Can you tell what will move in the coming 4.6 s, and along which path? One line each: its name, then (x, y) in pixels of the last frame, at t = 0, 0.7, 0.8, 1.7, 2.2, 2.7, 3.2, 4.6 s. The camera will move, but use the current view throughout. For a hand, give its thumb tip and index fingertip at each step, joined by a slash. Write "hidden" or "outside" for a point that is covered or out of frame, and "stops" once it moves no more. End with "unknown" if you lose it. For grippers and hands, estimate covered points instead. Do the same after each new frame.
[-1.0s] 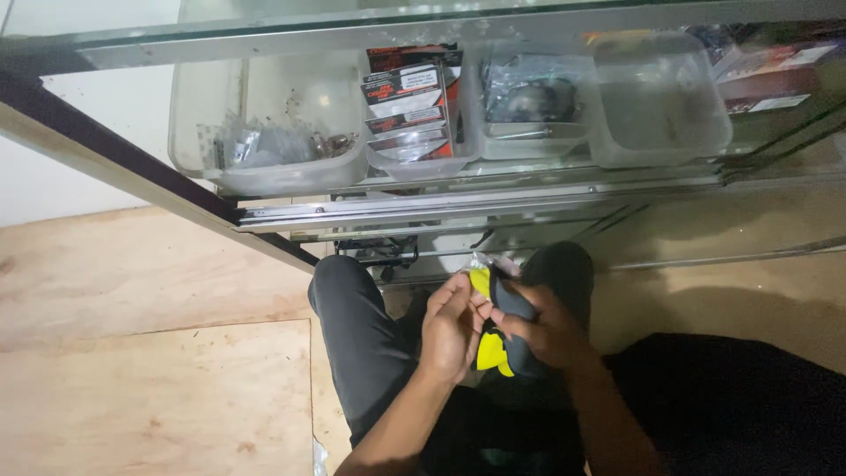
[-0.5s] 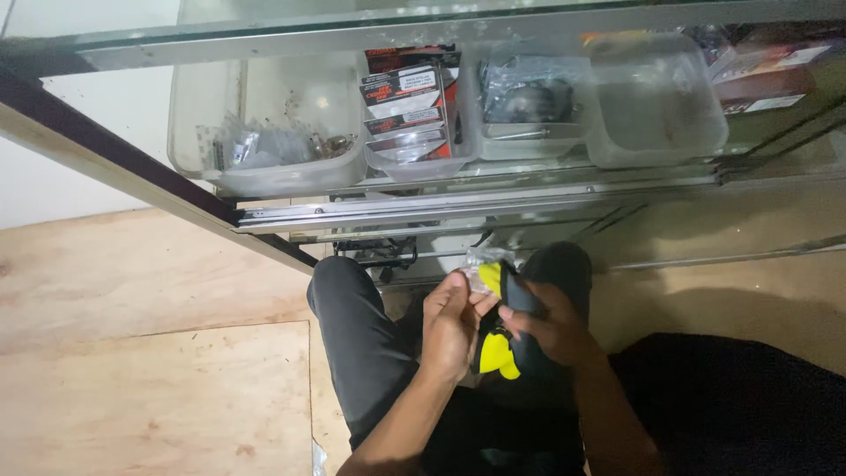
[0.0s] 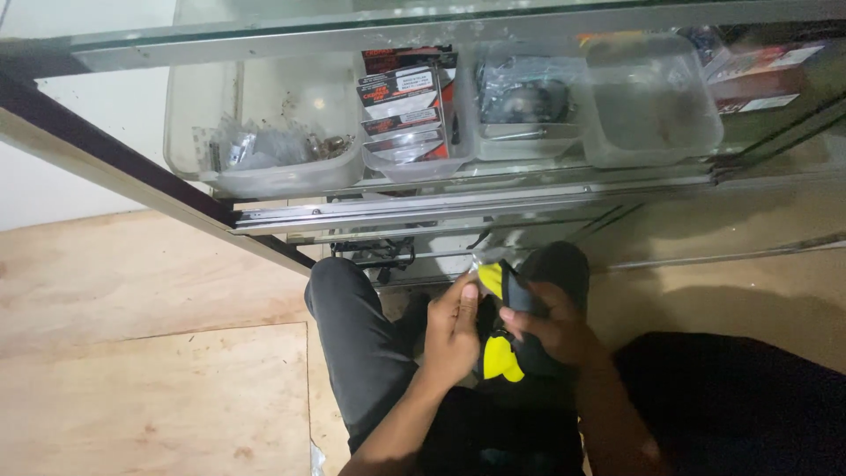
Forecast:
yellow and gray cloth: (516, 321) (524, 321) (512, 324) (508, 318) (503, 313) (525, 290) (528, 294) (490, 295)
small clear plastic packet of parts: (477, 270) (487, 282) (487, 275) (465, 281) (469, 290) (486, 286) (486, 290) (470, 267)
left hand: (474, 285)/(490, 279) (470, 285)/(485, 282) (477, 285)/(489, 283) (470, 279)/(475, 262) (483, 288)/(487, 274) (492, 290)/(498, 281) (495, 296)/(489, 282) (463, 267)/(495, 264)
right hand: (508, 315)/(515, 320) (516, 311)/(514, 310) (503, 315)/(501, 313) (497, 313)/(501, 317) (489, 315)/(486, 301) (505, 294)/(514, 277) (513, 287)/(517, 272) (487, 312)/(487, 269)

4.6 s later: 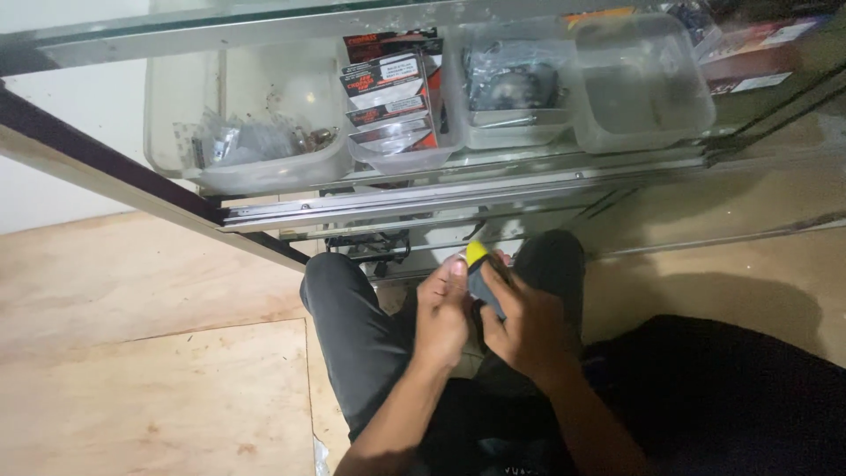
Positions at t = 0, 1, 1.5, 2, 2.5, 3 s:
yellow and gray cloth: (486, 290) (479, 293) (492, 288) (484, 342) (509, 292) (524, 297)
small clear plastic packet of parts: (465, 262) (457, 255) (469, 268) (462, 267) (471, 279) (468, 276)
left hand: (458, 261)/(491, 257) (453, 258)/(478, 246) (451, 258)/(482, 250) (431, 246)/(472, 246) (471, 280)/(477, 262) (473, 276)/(475, 264)
right hand: (484, 306)/(482, 263) (481, 318)/(490, 265) (487, 316)/(502, 256) (480, 350)/(459, 303) (503, 309)/(500, 262) (508, 295)/(515, 259)

